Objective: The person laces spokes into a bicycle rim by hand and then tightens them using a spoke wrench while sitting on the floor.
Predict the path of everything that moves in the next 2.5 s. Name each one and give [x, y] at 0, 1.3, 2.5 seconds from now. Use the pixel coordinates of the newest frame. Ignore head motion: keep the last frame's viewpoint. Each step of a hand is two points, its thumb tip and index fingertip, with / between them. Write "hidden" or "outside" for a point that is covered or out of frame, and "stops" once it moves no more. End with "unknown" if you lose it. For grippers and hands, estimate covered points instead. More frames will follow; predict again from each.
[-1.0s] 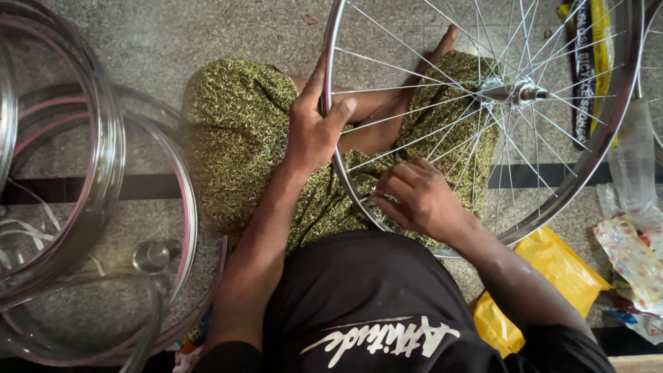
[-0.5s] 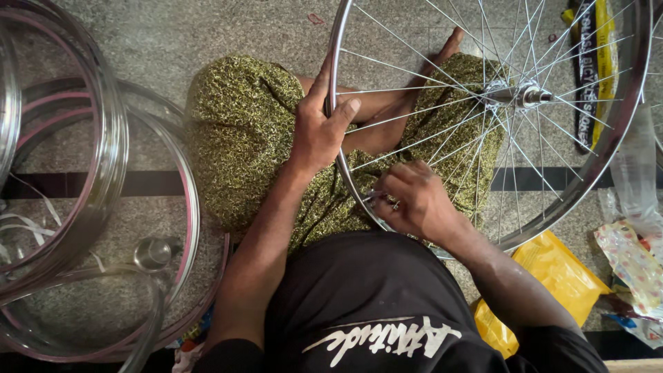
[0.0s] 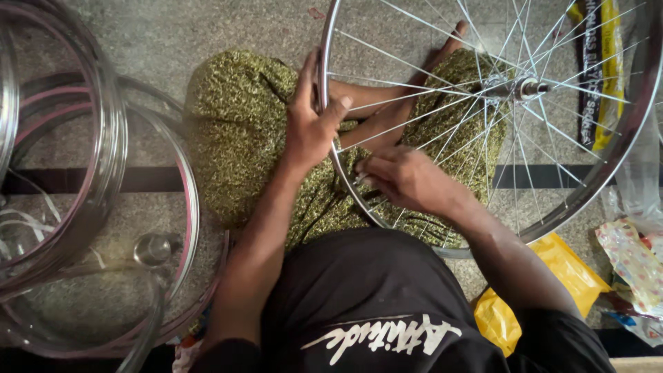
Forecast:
left hand: [348, 99]/[315, 49] [353, 94]/[331, 40] [348, 94]/[323, 39]

